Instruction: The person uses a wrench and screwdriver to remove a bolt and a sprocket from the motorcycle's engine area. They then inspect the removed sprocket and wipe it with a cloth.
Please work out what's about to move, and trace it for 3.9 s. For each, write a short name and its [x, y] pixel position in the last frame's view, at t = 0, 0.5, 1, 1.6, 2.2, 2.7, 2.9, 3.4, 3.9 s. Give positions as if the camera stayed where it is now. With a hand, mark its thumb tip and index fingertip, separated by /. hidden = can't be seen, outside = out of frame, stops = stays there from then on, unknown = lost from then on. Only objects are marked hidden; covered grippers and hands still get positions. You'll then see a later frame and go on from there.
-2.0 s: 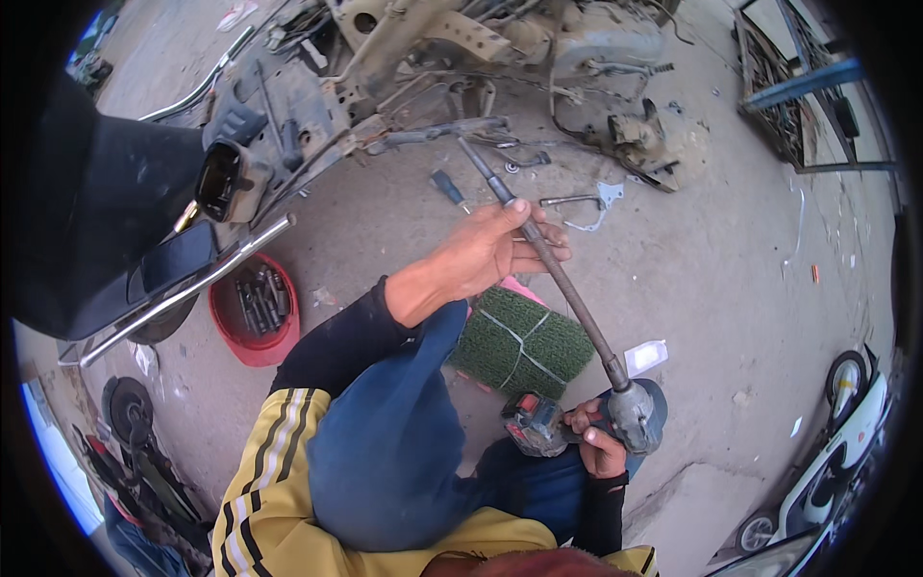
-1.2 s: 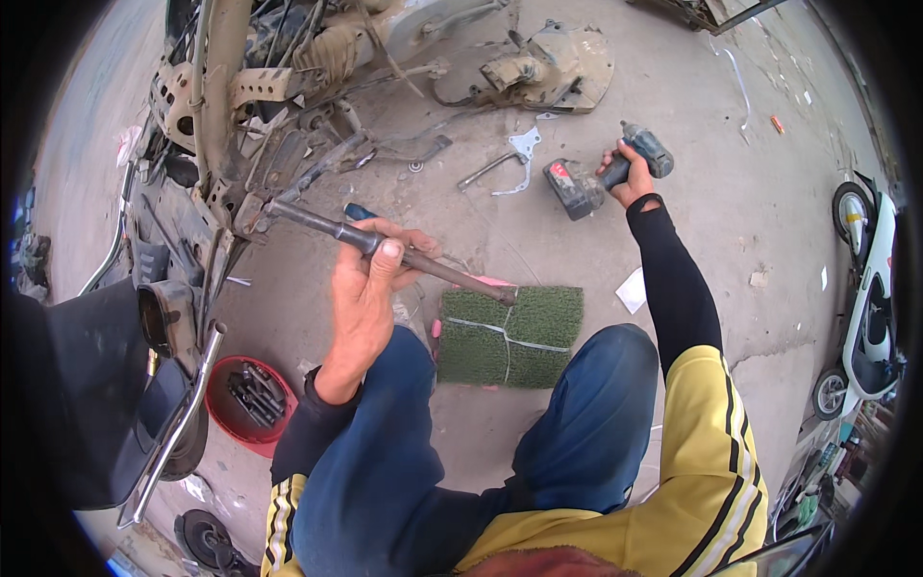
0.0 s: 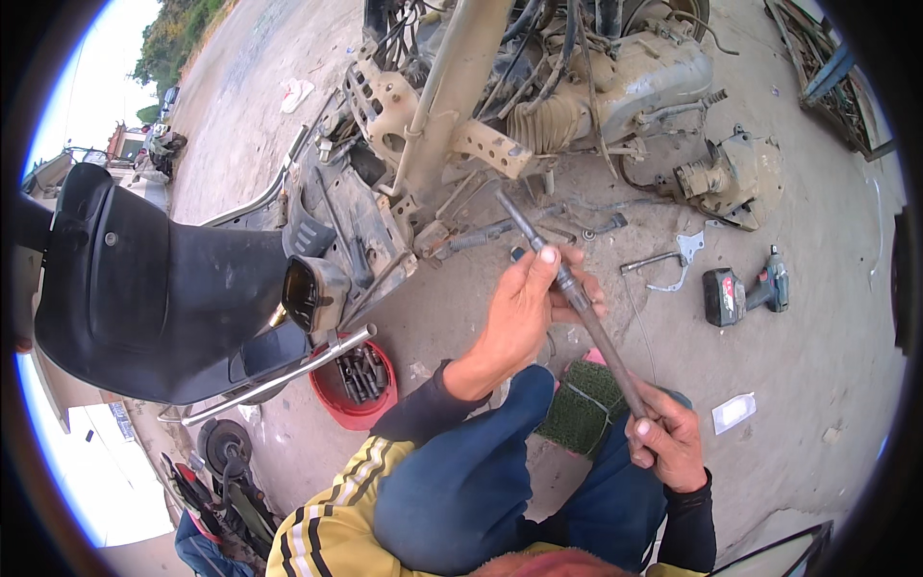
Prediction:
long metal socket extension bar: [580, 303] [543, 247] [521, 220] [508, 227] [509, 221] [515, 231] [514, 226] [526, 238] [526, 240]
left hand: [548, 245]/[577, 257] [527, 221]/[539, 208] [476, 187]/[500, 183] [471, 190]/[492, 191] [486, 198]/[500, 196] [496, 208]/[501, 194] [507, 210]/[511, 197] stops
right hand: [638, 424]/[630, 383] [622, 385]/[612, 338] [598, 336]/[578, 293] [574, 347]/[563, 294] [579, 344]/[574, 294] [592, 345]/[574, 306] [584, 343]/[582, 296] [582, 343]/[581, 307] [579, 340]/[578, 305]

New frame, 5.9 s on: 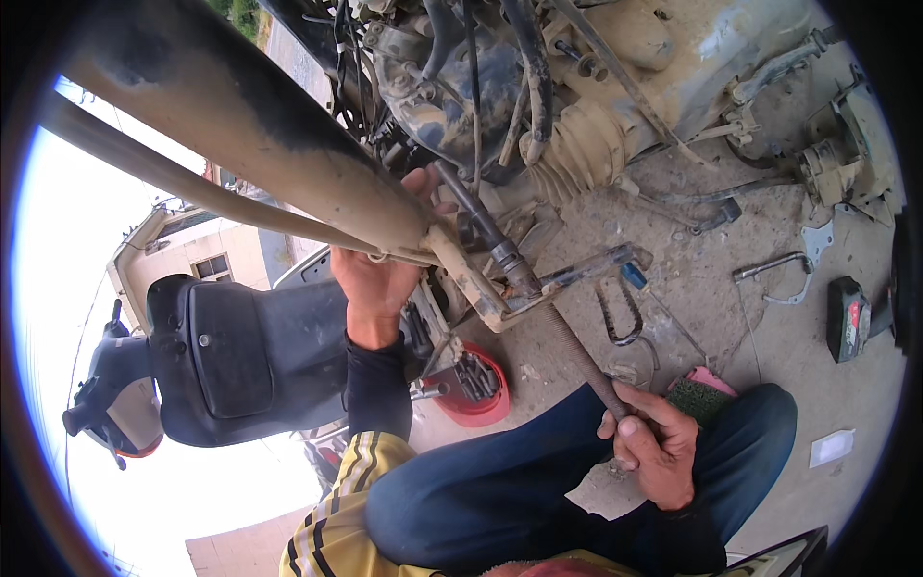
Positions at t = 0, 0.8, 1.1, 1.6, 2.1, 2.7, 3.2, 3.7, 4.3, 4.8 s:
long metal socket extension bar: [539, 300] [547, 295] [547, 302] [541, 301] [541, 303] [545, 303] [577, 298] [631, 293] [651, 311] [654, 377]
small bolt: hidden hidden hidden hidden hidden hidden hidden [339, 302] [370, 347] hidden
left hand: [328, 213]/[398, 169] [327, 204]/[410, 162] [327, 209]/[408, 163] [329, 210]/[410, 166] [333, 209]/[419, 168] [336, 210]/[421, 177] [338, 209]/[410, 177] [327, 310]/[327, 304] [375, 352]/[368, 344] [366, 352]/[361, 341]
right hand: [621, 430]/[617, 391] [623, 432]/[622, 393] [627, 425]/[617, 384] [611, 430]/[612, 390] [612, 433]/[613, 393] [630, 434]/[627, 395] [665, 407]/[660, 367] [688, 404]/[683, 366] [664, 438]/[673, 393] [664, 473]/[671, 447]

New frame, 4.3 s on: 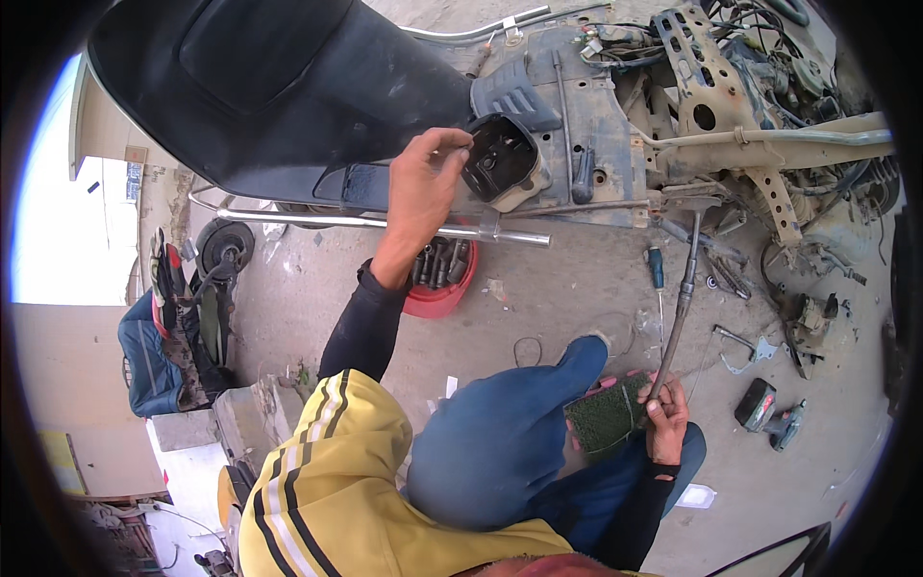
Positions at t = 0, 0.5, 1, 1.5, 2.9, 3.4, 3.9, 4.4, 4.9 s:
long metal socket extension bar: [682, 306] [652, 355] [692, 336] [722, 334] stops
blue-handled screwdriver: [659, 294] [659, 294] [659, 294] [661, 300] [721, 314] [724, 250] [711, 242] [703, 249] [695, 242]
left hand: [469, 151]/[472, 138] [511, 142]/[515, 128] [636, 108]/[633, 101] [641, 99]/[633, 93] [628, 91]/[630, 71] [612, 92]/[628, 69] [580, 114]/[603, 53] [599, 109]/[605, 50] [598, 105]/[605, 48]
right hand: [652, 402]/[661, 373] [620, 438]/[636, 417] [657, 396]/[665, 384] [657, 316]/[675, 301] [715, 375]/[732, 359] [707, 300]/[744, 287] [695, 293]/[729, 281] [689, 299]/[721, 288] [680, 289]/[718, 279]

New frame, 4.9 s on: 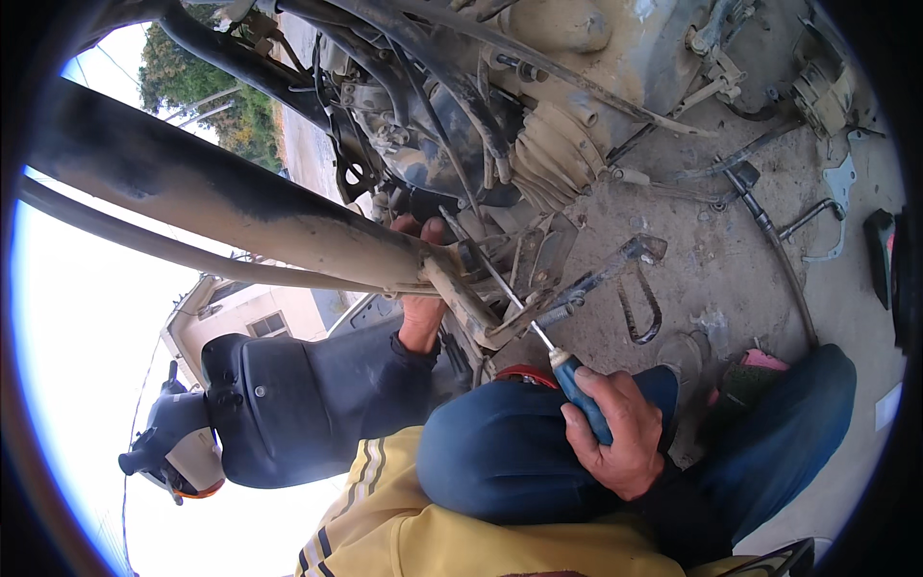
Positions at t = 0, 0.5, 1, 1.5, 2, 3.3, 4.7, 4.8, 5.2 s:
blue-handled screwdriver: [545, 340] [586, 338] hidden [116, 354] [157, 260] [155, 241] hidden hidden hidden
left hand: [449, 259]/[399, 226] [458, 240]/[434, 221] [475, 226]/[462, 205] [490, 228]/[476, 208] [469, 231]/[469, 212] [487, 234]/[478, 217] [484, 237]/[471, 220] [478, 240]/[464, 223] [488, 238]/[478, 225]
right hand: [569, 397]/[587, 360] [619, 409]/[634, 371] unknown

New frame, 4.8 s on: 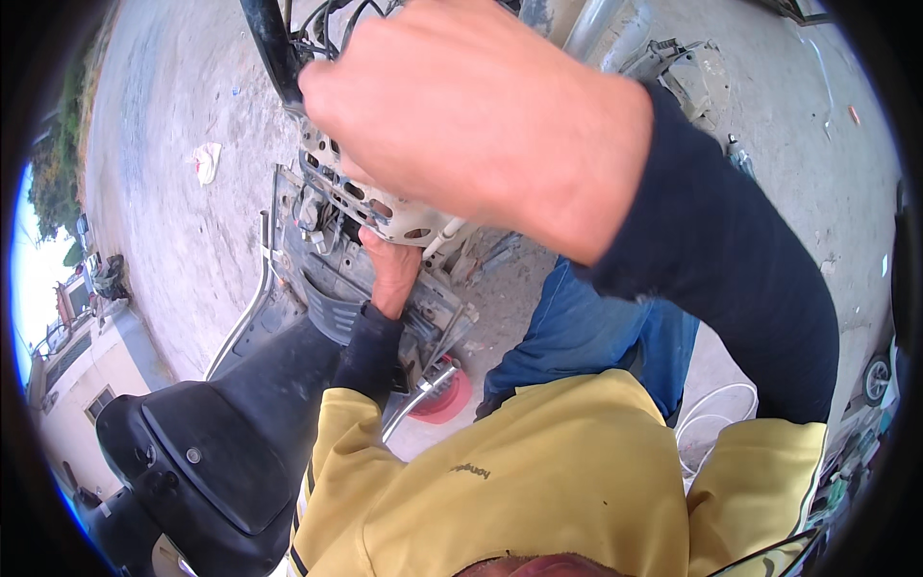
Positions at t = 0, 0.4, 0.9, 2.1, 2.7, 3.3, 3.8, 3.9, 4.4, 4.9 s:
blue-handled screwdriver: hidden hidden hidden hidden [712, 252] [586, 253] [534, 241] [532, 243] stops
left hand: [423, 210]/[411, 195] [427, 209]/[417, 198] [429, 214]/[416, 195] [431, 212]/[429, 195] [412, 195]/[404, 182] [341, 189]/[350, 175] [334, 212]/[355, 187] [344, 218]/[354, 188] [384, 223]/[346, 187] [411, 243]/[353, 188]
right hand: [409, 169]/[379, 116] [415, 167]/[388, 126] [372, 138]/[352, 112] [509, 178]/[483, 110] [745, 319]/[735, 277] [609, 281]/[603, 253] [557, 280]/[559, 240] [555, 285]/[557, 243] [549, 284]/[550, 240] [554, 288]/[549, 244]

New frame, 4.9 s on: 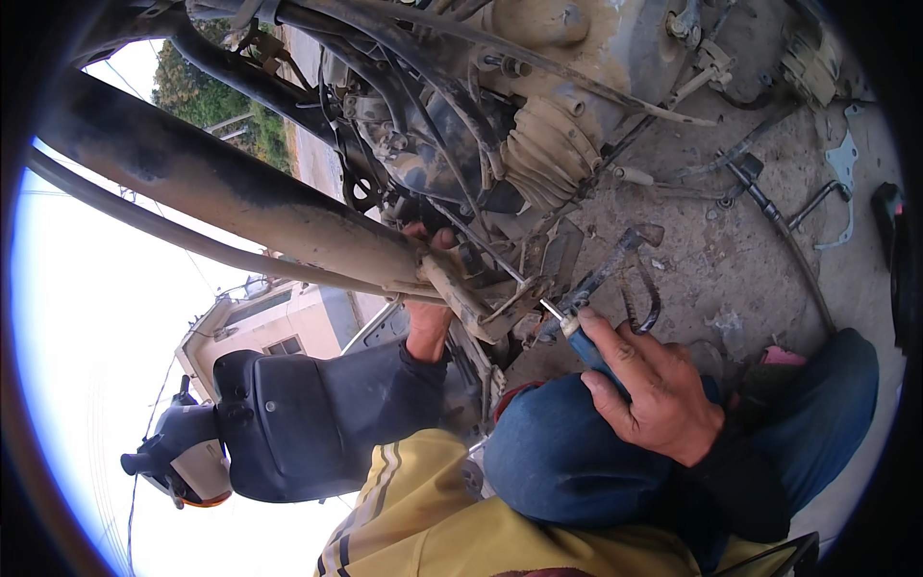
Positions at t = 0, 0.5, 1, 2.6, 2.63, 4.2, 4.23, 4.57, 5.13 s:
blue-handled screwdriver: [555, 312] [543, 307] [539, 306] [753, 221] [737, 212] [594, 317] [589, 318] [568, 315] [571, 302]
left hand: [467, 289]/[413, 229] [425, 260]/[415, 224] [404, 256]/[414, 225] [442, 232]/[429, 214] [443, 229]/[431, 211] [426, 254]/[431, 230] [433, 254]/[432, 230] [446, 250]/[419, 233] [438, 260]/[422, 235]
right hand: [593, 380]/[591, 313] [581, 386]/[576, 303] [575, 383]/[563, 306] [732, 282]/[750, 250] [698, 269]/[720, 239] [629, 371]/[626, 312] [619, 368]/[616, 309] [595, 368]/[593, 313] [595, 342]/[588, 293]

